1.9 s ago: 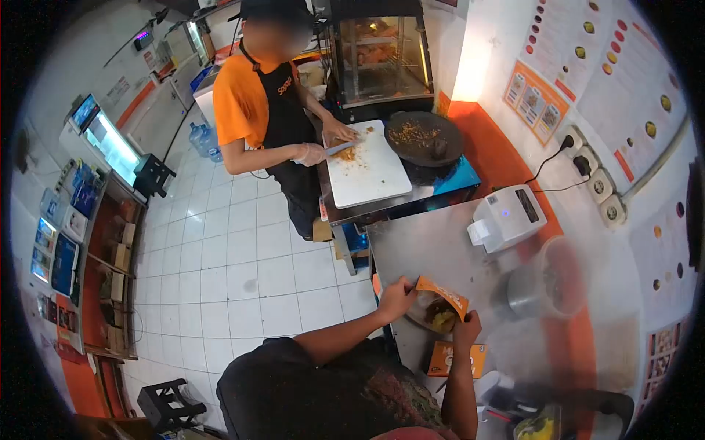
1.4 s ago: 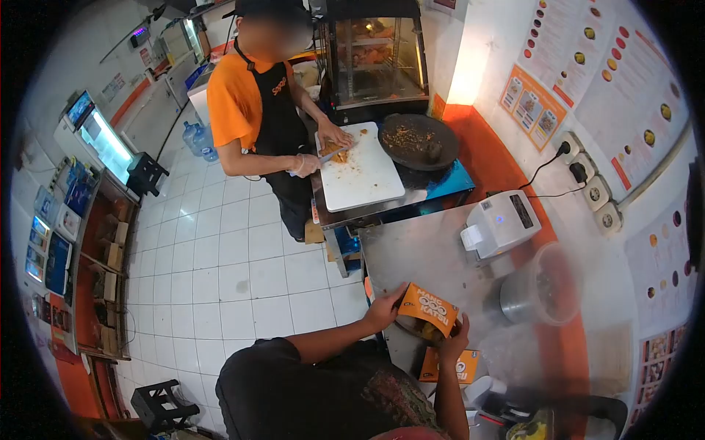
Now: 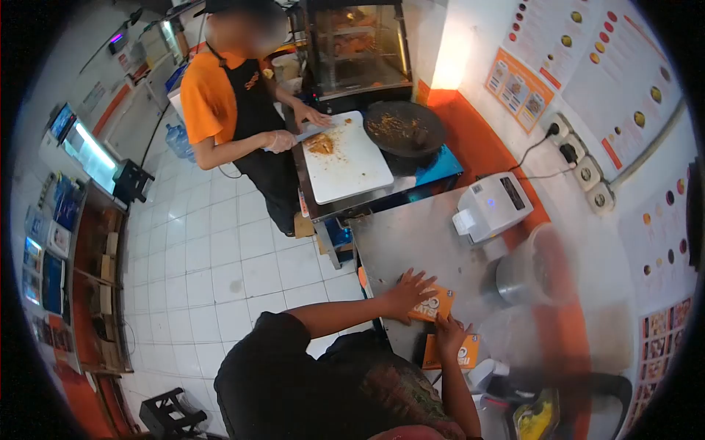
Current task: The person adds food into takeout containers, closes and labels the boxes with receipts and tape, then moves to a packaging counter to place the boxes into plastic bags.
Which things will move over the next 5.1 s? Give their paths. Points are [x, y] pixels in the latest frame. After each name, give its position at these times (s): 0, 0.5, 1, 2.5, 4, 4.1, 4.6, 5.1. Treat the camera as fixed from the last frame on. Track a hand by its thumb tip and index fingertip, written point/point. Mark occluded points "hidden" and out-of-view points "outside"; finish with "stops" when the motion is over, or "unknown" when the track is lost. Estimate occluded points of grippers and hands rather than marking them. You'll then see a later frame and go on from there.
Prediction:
orange Mang Katsu takeout box: [431, 304] [435, 306] [437, 308] [473, 335] [474, 356] [475, 355] [474, 337] [462, 336]
left hand: [410, 319]/[431, 298] [419, 322]/[440, 301] [420, 323]/[444, 304] [454, 350]/[477, 318] [449, 373]/[480, 340] [452, 369]/[481, 338] [459, 351]/[476, 312] [447, 350]/[463, 311]
right hand: [436, 327]/[439, 317] [492, 404]/[497, 402] [515, 390]/[511, 393] [475, 354]/[481, 353] [450, 383]/[453, 384] [453, 384]/[454, 384] [459, 377]/[468, 383] [453, 386]/[457, 386]

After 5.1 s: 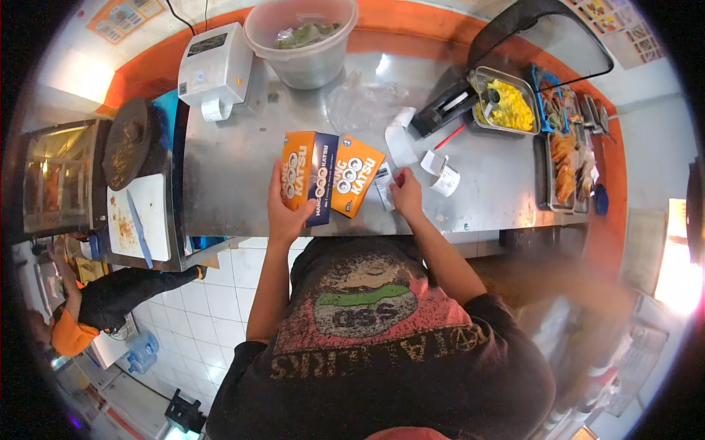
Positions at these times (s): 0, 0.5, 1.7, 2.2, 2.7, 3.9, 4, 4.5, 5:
orange Mang Katsu takeout box: [307, 174] [329, 174] [357, 173] [359, 173] [360, 172] [355, 155] [358, 149] [371, 164] [355, 172]
white printed receipt: [384, 187] [382, 179] [394, 177] [396, 183] [394, 216] [408, 195] [407, 176] [392, 189] hidden
left hand: [314, 200]/[278, 161] [330, 202]/[302, 153] [362, 209]/[349, 163] [369, 195]/[350, 161] [368, 196]/[350, 163] [371, 175]/[346, 143] [375, 168]/[349, 137] [378, 173]/[352, 140] [349, 185]/[353, 180]
right hand: [394, 184]/[396, 181] [387, 194]/[376, 186] [399, 189]/[395, 176] [398, 185]/[398, 180] [405, 204]/[397, 189] [405, 188]/[424, 161] [405, 179]/[423, 156] [407, 169]/[397, 171] [383, 168]/[378, 161]

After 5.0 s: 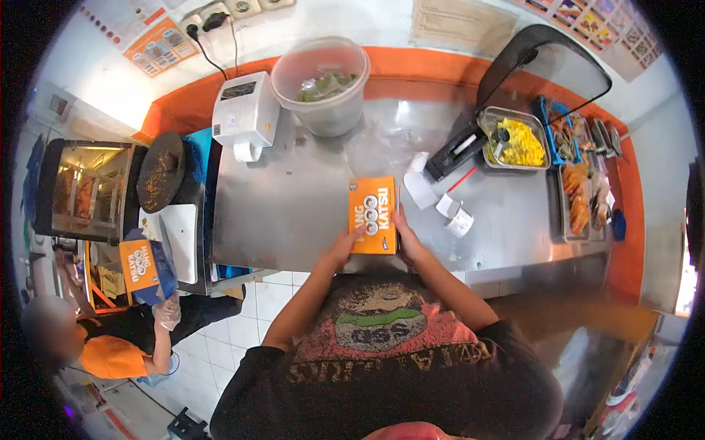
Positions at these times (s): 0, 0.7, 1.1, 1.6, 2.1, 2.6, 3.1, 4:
orange Mang Katsu takeout box: [372, 214] [440, 276] [529, 372] [531, 431] stops
orange Mang Katsu takeout box: hidden [422, 274] [547, 379] [541, 433] hidden hidden hidden hidden
clear plastic carry bag: hidden hidden [556, 394] [556, 394] [558, 398] [558, 397] outside outside
left hand: [366, 227]/[371, 222] [393, 270]/[405, 246] [463, 308]/[469, 301] [547, 401]/[548, 399] [549, 399]/[550, 396] [555, 398]/[555, 396] outside outside
right hand: [396, 211]/[393, 204] [439, 282]/[440, 257] [518, 375]/[515, 357] [524, 429]/[514, 428] [492, 437]/[485, 433] outside outside outside

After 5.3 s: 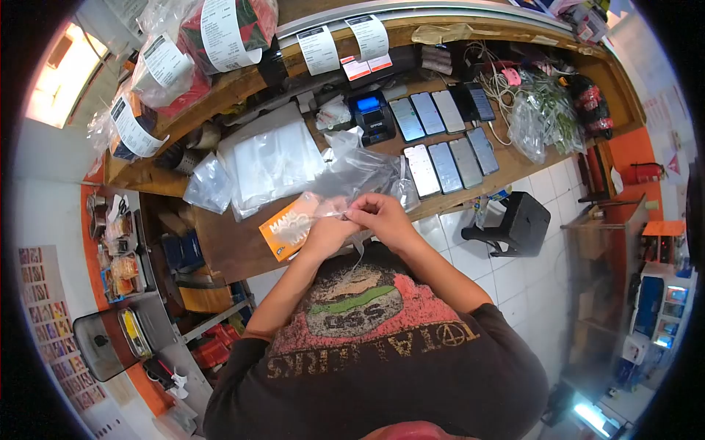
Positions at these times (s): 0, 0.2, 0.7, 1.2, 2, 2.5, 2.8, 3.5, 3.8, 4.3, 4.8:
orange Mang Katsu takeout box: [289, 227] [289, 227] [289, 227] [289, 227] [289, 227] [289, 227] [289, 227] [299, 225] [301, 228] [343, 185] [283, 242]
clear plastic carry bag: [355, 187] [344, 209] [358, 210] [368, 197] [359, 185] [351, 175] [308, 227] [284, 276] [269, 277] [271, 238] [269, 280]
left hand: [359, 219]/[357, 211] [344, 218]/[346, 210] [300, 197]/[297, 200] [309, 202]/[298, 207] [307, 201]/[302, 187] [307, 206]/[299, 209] [253, 224]/[247, 213] [273, 239]/[282, 237] [270, 238]/[272, 235] [254, 251]/[248, 248] [252, 262]/[263, 256]
right hand: [347, 215]/[352, 214] [359, 201]/[361, 203] [400, 197]/[410, 193] [416, 177]/[419, 173] [415, 160]/[420, 159] [410, 153]/[417, 157] [366, 203]/[359, 190] [304, 215]/[308, 209] [311, 217]/[312, 204] [358, 184]/[352, 157] [286, 228]/[285, 225]

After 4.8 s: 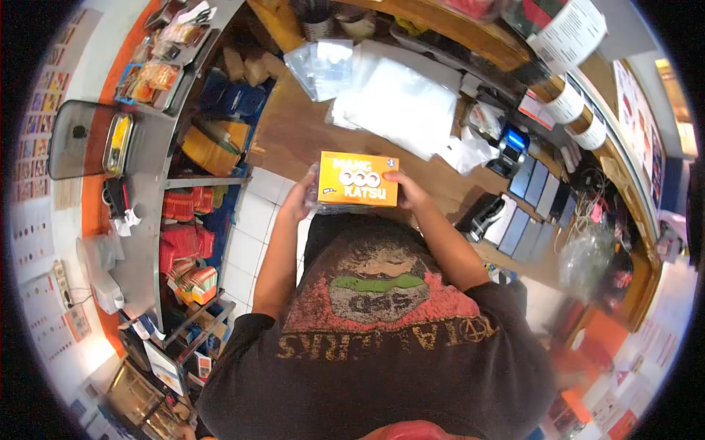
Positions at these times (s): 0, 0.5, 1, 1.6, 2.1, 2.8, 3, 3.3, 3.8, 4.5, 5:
orange Mang Katsu takeout box: [359, 179] [359, 188] [362, 178] [367, 175] [363, 180] [407, 194] [416, 196] [421, 197] [420, 199] [417, 197] [414, 195]
clear plastic carry bag: [322, 205] [329, 164] [359, 201] [379, 193] [373, 187] [409, 198] [413, 203] [417, 202] [418, 203] [415, 201] [413, 200]
thin disposable plastic glove: hidden hidden hidden hidden hidden hidden [478, 150] [477, 148] [507, 148] [471, 156] [482, 162]
left hand: [312, 171]/[324, 173] [315, 164]/[316, 156] [339, 181]/[331, 191] [367, 209]/[362, 185] [326, 167]/[334, 167] [370, 194]/[374, 199] [370, 195]/[375, 201] [370, 192]/[376, 197] [375, 189]/[380, 194] [370, 188]/[376, 193] [372, 182]/[378, 187]
right hand: [384, 176]/[375, 168] [385, 184]/[385, 157] [389, 176]/[390, 159] [406, 168]/[405, 163] [421, 162]/[427, 147] [466, 152]/[469, 149] [472, 158]/[483, 167] [477, 155]/[477, 163] [510, 157]/[513, 160] [476, 158]/[479, 159] [491, 169]/[493, 170]

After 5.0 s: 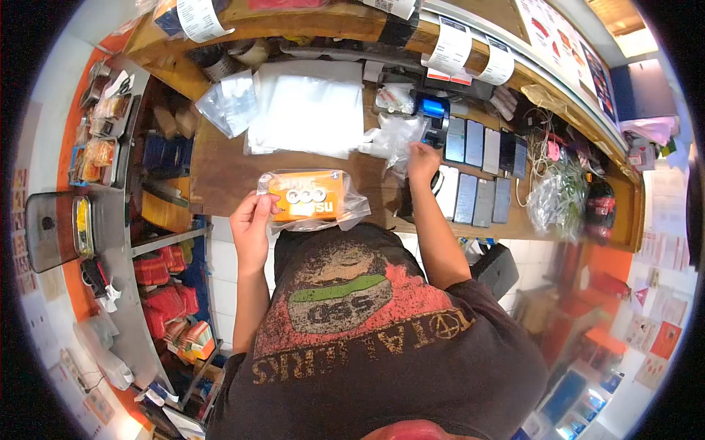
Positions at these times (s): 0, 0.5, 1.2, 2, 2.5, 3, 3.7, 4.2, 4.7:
orange Mang Katsu takeout box: [305, 197] [298, 198] [286, 215] [299, 192] [308, 187] [324, 183] stops
clear plastic carry bag: [314, 201] [305, 199] [269, 209] [299, 199] [310, 190] [316, 191] [328, 187] stops
thin disposable plastic glove: [401, 141] [395, 124] [272, 208] hidden hidden hidden hidden hidden hidden
left hand: [267, 198]/[277, 200] [250, 204]/[255, 206] [239, 215]/[238, 211] [294, 233]/[284, 215] [323, 209]/[322, 188] [336, 194]/[334, 165] [332, 195]/[332, 179] [340, 198]/[331, 179] [346, 196]/[332, 179]
right hand: [413, 145]/[416, 145] [406, 150]/[412, 124] [279, 214]/[278, 213] [359, 212]/[346, 198] [314, 208]/[309, 178] [310, 215]/[299, 199] [398, 85]/[400, 85] [409, 88]/[410, 87] [411, 94]/[410, 96]

